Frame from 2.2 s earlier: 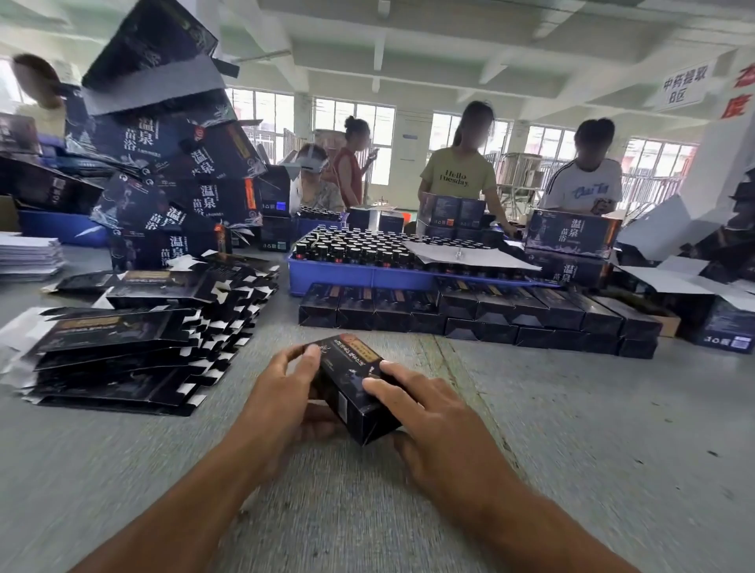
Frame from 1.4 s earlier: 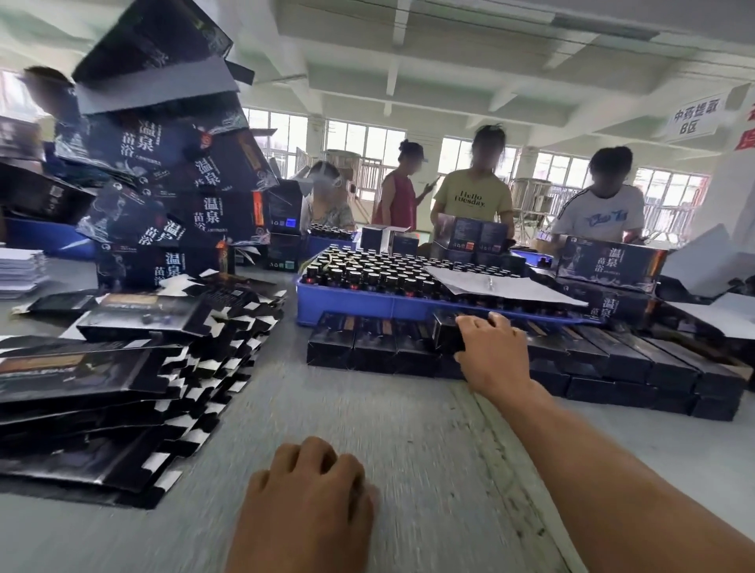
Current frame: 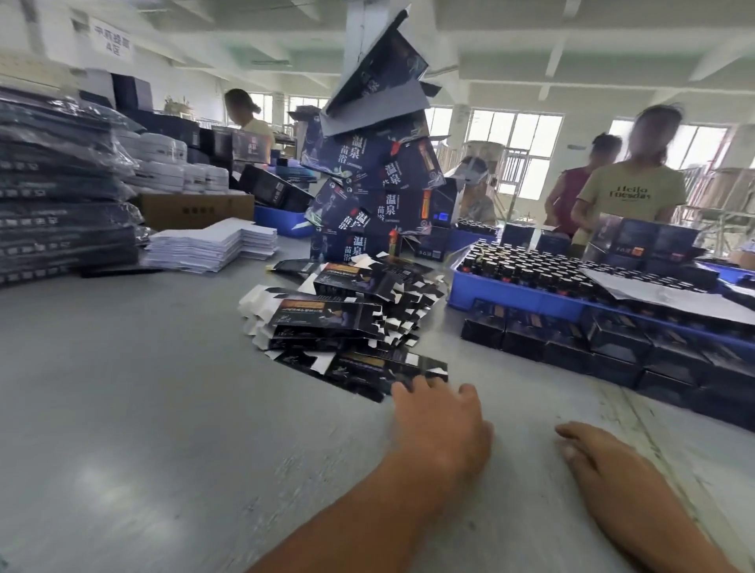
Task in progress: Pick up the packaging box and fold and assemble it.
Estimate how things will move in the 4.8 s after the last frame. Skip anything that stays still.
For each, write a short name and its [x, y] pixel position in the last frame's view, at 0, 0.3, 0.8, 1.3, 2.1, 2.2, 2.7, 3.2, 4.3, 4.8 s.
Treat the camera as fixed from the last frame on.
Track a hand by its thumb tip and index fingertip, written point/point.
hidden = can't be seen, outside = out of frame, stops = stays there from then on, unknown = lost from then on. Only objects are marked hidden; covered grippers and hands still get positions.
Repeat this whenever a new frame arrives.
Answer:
black printed packaging box: [383, 371] [468, 412] [482, 423] [499, 434] [536, 427] [550, 427] [576, 428] [588, 431] [584, 410] [571, 406]
left hand: [485, 418]/[458, 395] [555, 467]/[552, 408] [541, 467]/[498, 399] [565, 491]/[515, 397] [591, 472]/[549, 380] [604, 478]/[561, 376] [617, 495]/[590, 382] [626, 503]/[650, 405] [580, 462]/[630, 393] [566, 453]/[612, 396]
right hand: [564, 443]/[551, 425] [579, 440]/[559, 419] [603, 435]/[582, 414] [632, 446]/[609, 417] [663, 455]/[653, 433] [658, 448]/[655, 432] [658, 457]/[642, 438] [648, 432]/[639, 399] [644, 426]/[629, 387] [616, 454]/[620, 378]

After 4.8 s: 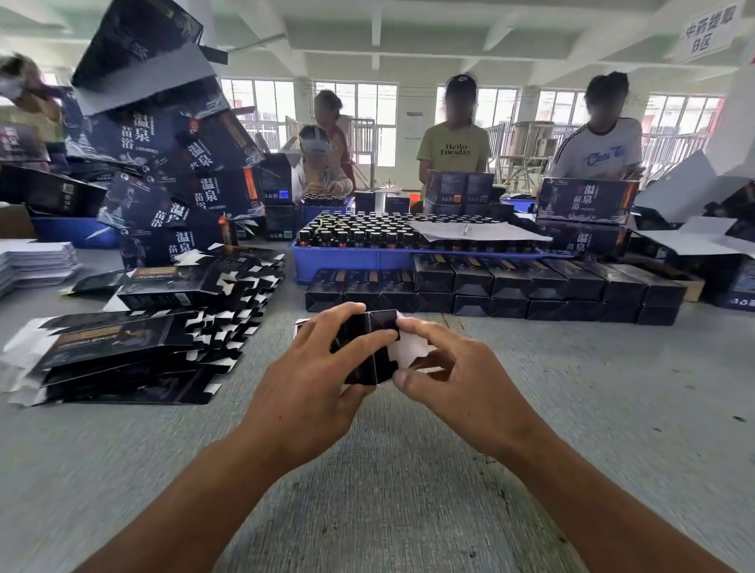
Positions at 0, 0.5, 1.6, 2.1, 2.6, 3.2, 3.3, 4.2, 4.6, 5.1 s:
black printed packaging box: [361, 346] [367, 349] [373, 354] [377, 355] [379, 355] [377, 355] [379, 360] [396, 372] stops
left hand: [371, 387]/[390, 326] [377, 390]/[399, 329] [389, 391]/[383, 300] [393, 395]/[389, 305] [393, 396]/[389, 306] [396, 395]/[389, 305] [395, 401]/[401, 312] [392, 354]/[376, 293] [389, 339]/[384, 302] [371, 325]/[379, 306]
right hand: [398, 374]/[394, 310] [402, 360]/[398, 320] [405, 351]/[404, 336] [406, 352]/[407, 340] [405, 349]/[407, 339] [404, 346]/[408, 325] [387, 361]/[409, 303] [420, 331]/[429, 288] [419, 324]/[412, 292] [427, 322]/[428, 300]

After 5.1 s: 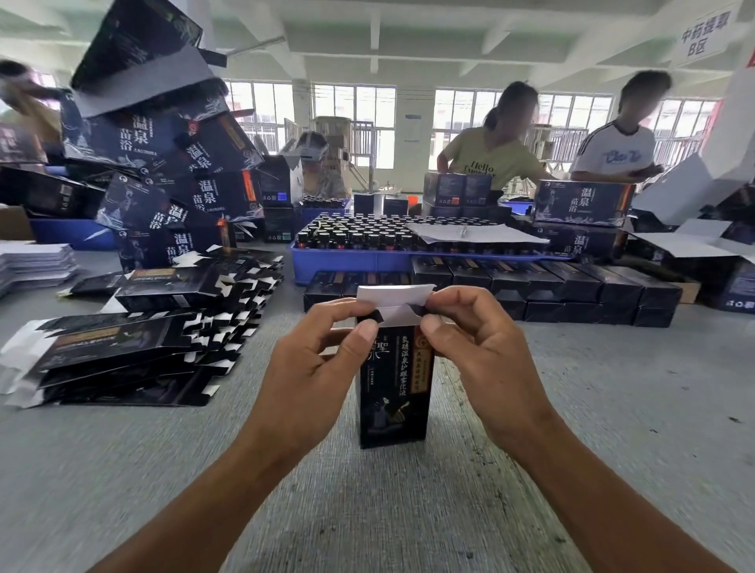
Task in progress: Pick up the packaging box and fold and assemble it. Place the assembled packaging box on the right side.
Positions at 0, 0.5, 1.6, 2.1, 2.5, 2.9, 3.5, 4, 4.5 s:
black printed packaging box: [394, 378] [395, 379] [375, 358] [348, 361] [376, 304] [393, 276] stops
black printed packaging box: [127, 390] [127, 390] [127, 390] [127, 390] [127, 390] [127, 390] [127, 390] [123, 391] [279, 385]
left hand: [369, 327]/[377, 307] [372, 329]/[371, 313] [367, 349]/[344, 285] [317, 329]/[305, 323] [334, 373]/[332, 362] [337, 370]/[331, 359] [330, 376]/[326, 372] [283, 375]/[242, 356] [385, 409]/[388, 362]
right hand: [425, 323]/[425, 302] [427, 317]/[419, 301] [389, 371]/[410, 296] [388, 398]/[360, 339] [388, 331]/[383, 288] [399, 296]/[397, 266] [368, 374]/[369, 340] [368, 377]/[363, 358] [393, 388]/[372, 374]

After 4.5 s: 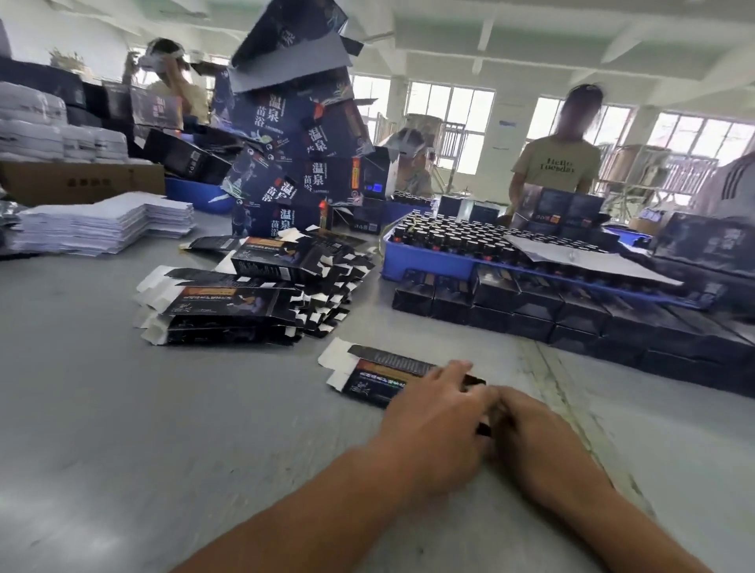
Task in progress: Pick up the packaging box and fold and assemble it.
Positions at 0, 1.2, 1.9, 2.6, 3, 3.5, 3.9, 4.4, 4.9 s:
black printed packaging box: [401, 385] [424, 406] [480, 415] [482, 382] [510, 390] [541, 386] [543, 378] [539, 376] [518, 369]
left hand: [489, 434]/[496, 384] [485, 451]/[437, 364] [529, 486]/[502, 357] [508, 429]/[495, 333] [516, 440]/[517, 337] [512, 432]/[555, 354] [507, 422]/[534, 360] [499, 422]/[537, 361] [481, 412]/[526, 354]
right hand: [495, 412]/[471, 390] [515, 402]/[495, 376] [534, 382]/[534, 377] [539, 377]/[542, 371] [548, 390]/[533, 364] [559, 382]/[556, 338] [560, 379]/[571, 327] [560, 383]/[546, 347] [528, 419]/[534, 337]

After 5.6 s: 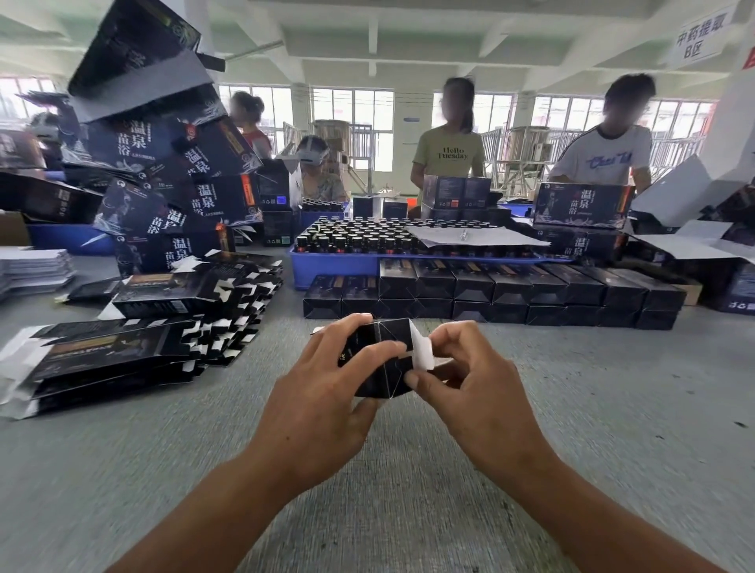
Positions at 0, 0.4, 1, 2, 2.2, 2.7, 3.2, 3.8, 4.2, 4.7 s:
black printed packaging box: [368, 357] [377, 361] [379, 366] [390, 371] [390, 372] [391, 372] [384, 369] [390, 364] [404, 384] [406, 385]
left hand: [380, 400]/[401, 338] [392, 398]/[384, 305] [412, 420]/[396, 321] [414, 430]/[402, 325] [414, 430]/[402, 327] [417, 426]/[400, 326] [406, 418]/[411, 328] [372, 345]/[342, 289] [404, 382]/[371, 308] [405, 383]/[393, 305]
right hand: [405, 373]/[425, 346] [410, 358]/[411, 347] [409, 365]/[411, 355] [410, 360]/[414, 355] [409, 361]/[414, 353] [414, 356]/[408, 345] [389, 376]/[415, 302] [398, 409]/[402, 363] [430, 339]/[437, 298] [431, 338]/[427, 291]

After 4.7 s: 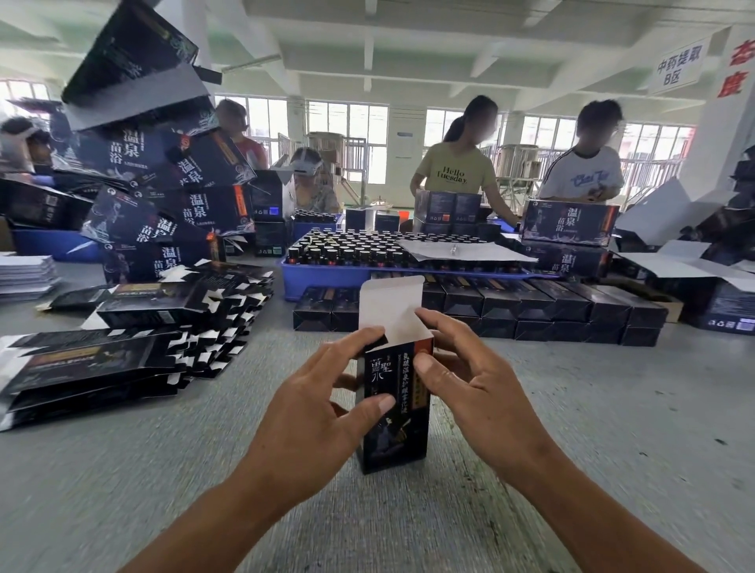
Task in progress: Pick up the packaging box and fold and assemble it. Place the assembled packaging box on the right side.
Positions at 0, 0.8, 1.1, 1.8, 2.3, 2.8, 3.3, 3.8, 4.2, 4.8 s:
black printed packaging box: [394, 402] [389, 406] [388, 407] [388, 406] [384, 406] [380, 392] [339, 391] [340, 324] [350, 291] hidden
left hand: [394, 399]/[382, 321] [364, 353]/[381, 335] [367, 352]/[378, 333] [363, 349]/[365, 302] [361, 353]/[374, 344] [377, 384]/[349, 305] [316, 353]/[299, 349] [307, 392]/[306, 383] [311, 393]/[302, 378] [305, 400]/[297, 393]
right hand: [420, 355]/[416, 308] [416, 357]/[423, 320] [431, 342]/[417, 317] [432, 343]/[417, 329] [415, 359]/[407, 341] [397, 378]/[418, 311] [364, 469]/[344, 393] [350, 355]/[343, 306] [352, 310]/[351, 279] [339, 387]/[337, 356]

